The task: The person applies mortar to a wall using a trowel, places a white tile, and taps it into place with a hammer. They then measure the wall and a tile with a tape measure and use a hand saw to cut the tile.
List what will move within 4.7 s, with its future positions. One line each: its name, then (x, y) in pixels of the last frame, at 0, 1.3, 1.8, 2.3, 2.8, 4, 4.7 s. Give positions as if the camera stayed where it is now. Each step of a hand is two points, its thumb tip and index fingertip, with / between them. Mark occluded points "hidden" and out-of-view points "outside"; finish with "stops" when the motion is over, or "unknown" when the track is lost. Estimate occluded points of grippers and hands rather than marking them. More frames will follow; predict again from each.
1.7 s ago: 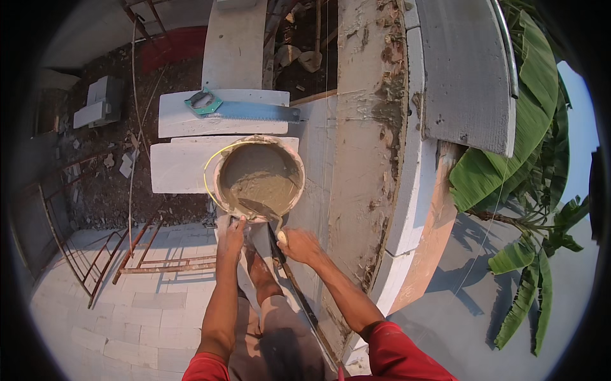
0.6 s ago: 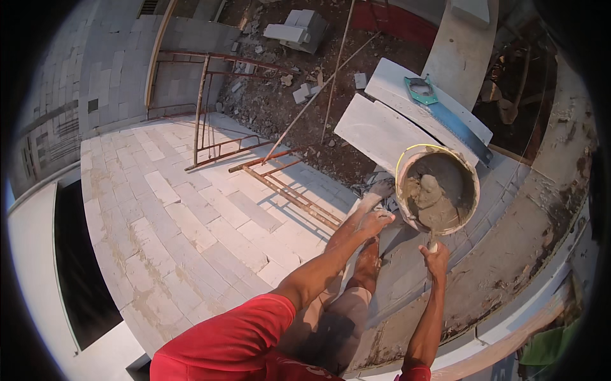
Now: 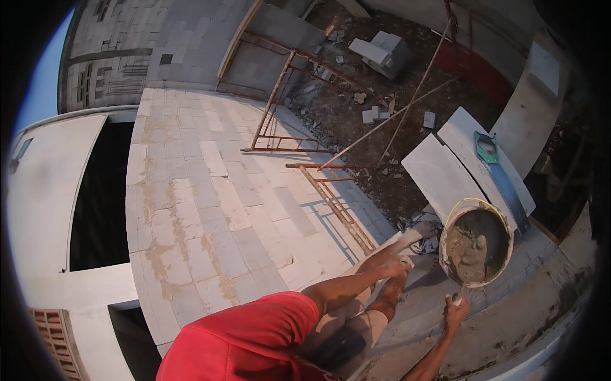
wooden-handled trowel: (468, 273) outside outside outside outside (437, 376) (410, 380)
left hand: (411, 267)/(411, 263) (403, 247)/(400, 248) (407, 240)/(406, 239) (412, 240)/(410, 240) (409, 242)/(407, 242) (408, 243)/(405, 243) (403, 242)/(399, 241)
right hand: (448, 296)/(452, 299) outside outside outside outside (412, 371)/outside (409, 355)/(407, 363)

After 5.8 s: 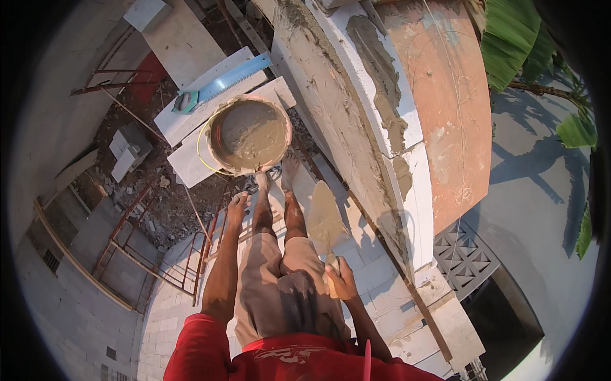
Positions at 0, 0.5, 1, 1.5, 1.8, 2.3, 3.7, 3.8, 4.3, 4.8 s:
wooden-handled trowel: (327, 236) (274, 131) (274, 156) (363, 188) (422, 203) (391, 190) (425, 206) (438, 218) (352, 203) (265, 165)
left hand: (245, 194)/(247, 193) (250, 172)/(249, 173) (246, 190)/(247, 188) (237, 197)/(239, 197) (240, 190)/(243, 189) (227, 194)/(226, 192) (228, 184)/(227, 182) (226, 183)/(226, 180) (230, 190)/(230, 187) (222, 211)/(224, 211)
right hand: (329, 265)/(325, 267) (282, 145)/(290, 136) (288, 180)/(301, 177) (359, 240)/(370, 228) (399, 237)/(410, 237) (395, 226)/(364, 218) (427, 233)/(413, 237) (428, 235)/(419, 238) (328, 196)/(341, 203) (269, 204)/(279, 196)

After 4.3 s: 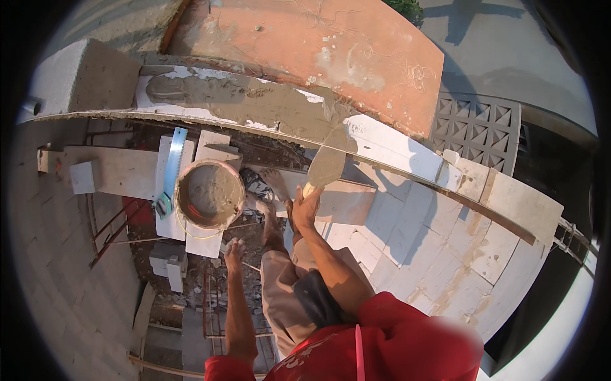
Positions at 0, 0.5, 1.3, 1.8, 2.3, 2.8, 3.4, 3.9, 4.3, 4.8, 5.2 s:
wooden-handled trowel: (323, 174) (235, 206) (243, 209) (386, 180) (384, 187) (387, 177) (364, 208) (411, 153) (384, 204) (230, 187) (235, 197)
left hand: (235, 240)/(236, 237) (244, 258)/(246, 256) (253, 261)/(256, 258) (240, 245)/(241, 242) (236, 242)/(236, 241) (233, 242)/(234, 240) (234, 243)/(235, 240) (235, 239)/(235, 238) (240, 245)/(243, 244) (251, 265)/(254, 262) (271, 272)/(274, 268)
right hand: (298, 187)/(315, 182) (260, 230)/(263, 218) (269, 222)/(276, 219) (395, 224)/(401, 213) (397, 215)/(381, 218) (387, 207)/(384, 218) (369, 235)/(355, 241) (424, 172)/(412, 185) (372, 238)/(376, 239) (237, 201)/(242, 192) (256, 208)/(259, 206)

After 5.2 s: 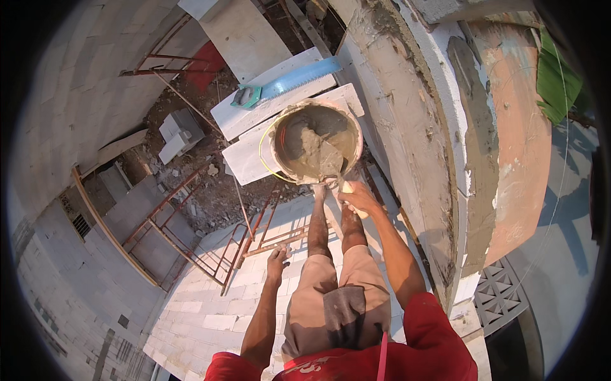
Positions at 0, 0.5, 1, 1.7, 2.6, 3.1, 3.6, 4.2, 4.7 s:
wooden-handled trowel: (330, 167) (445, 165) (460, 133) (453, 286) (325, 153) (327, 169) (410, 104) (417, 55) (411, 32)
left hand: (284, 248)/(286, 246) (293, 236)/(295, 233) (291, 237)/(292, 234) (298, 233)/(299, 229) (285, 248)/(286, 246) (286, 250)/(288, 248) (270, 249)/(272, 246) (267, 250)/(270, 247) (263, 248)/(265, 240)
right hand: (338, 195)/(340, 195) (432, 234)/(435, 219) (486, 173)/(455, 165) (449, 294)/(437, 286) (322, 168)/(326, 171) (340, 208)/(337, 197) (337, 121)/(354, 100) (354, 1)/(369, 20) outside

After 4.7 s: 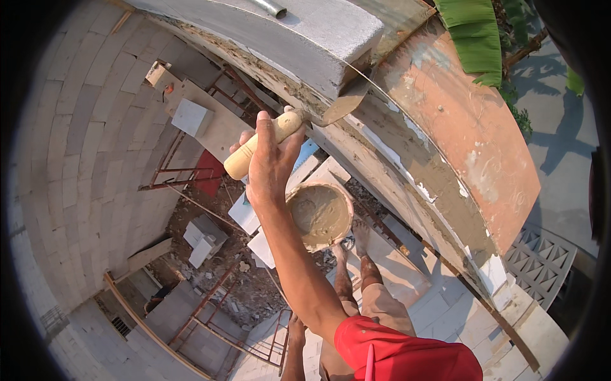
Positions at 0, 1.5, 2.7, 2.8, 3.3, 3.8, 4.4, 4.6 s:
wooden-handled trowel: (329, 114) (328, 188) (290, 171) stops
mortar bucket with yellow handle: (318, 214) (318, 214) (299, 213) (297, 211) (269, 176) (279, 174) (284, 176) (284, 176)
left hand: (301, 312)/(302, 306) (320, 311)/(323, 309) (286, 207)/(299, 216) (284, 206)/(298, 215) (253, 177)/(263, 183) (258, 183)/(266, 181) (272, 256)/(275, 256) (269, 266)/(270, 270)
right hand: (264, 118)/(279, 113) (261, 228)/(271, 222) (383, 282)/(383, 280) (384, 283)/(384, 281) (379, 269)/(380, 267) (356, 231)/(352, 210) (378, 216)/(384, 201) (371, 203)/(381, 194)

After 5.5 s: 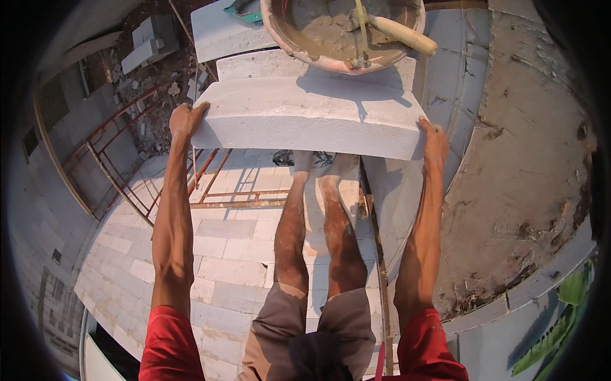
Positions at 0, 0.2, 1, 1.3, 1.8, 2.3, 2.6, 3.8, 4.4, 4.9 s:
long white concrete block: (308, 116) (311, 105) (335, 148) outside hidden hidden hidden hidden hidden (522, 369)
left hand: (204, 104)/(189, 113) (201, 87)/(190, 96) (201, 153)/(223, 105) (138, 346)/(155, 329) unknown
right hand: (420, 119)/(428, 126) (416, 110)/(440, 110) (364, 174)/(363, 127) (369, 365)/(408, 342) outside outside/(499, 377) (480, 367)/(507, 358) (476, 356)/(505, 348) outside (448, 345)/(454, 334)

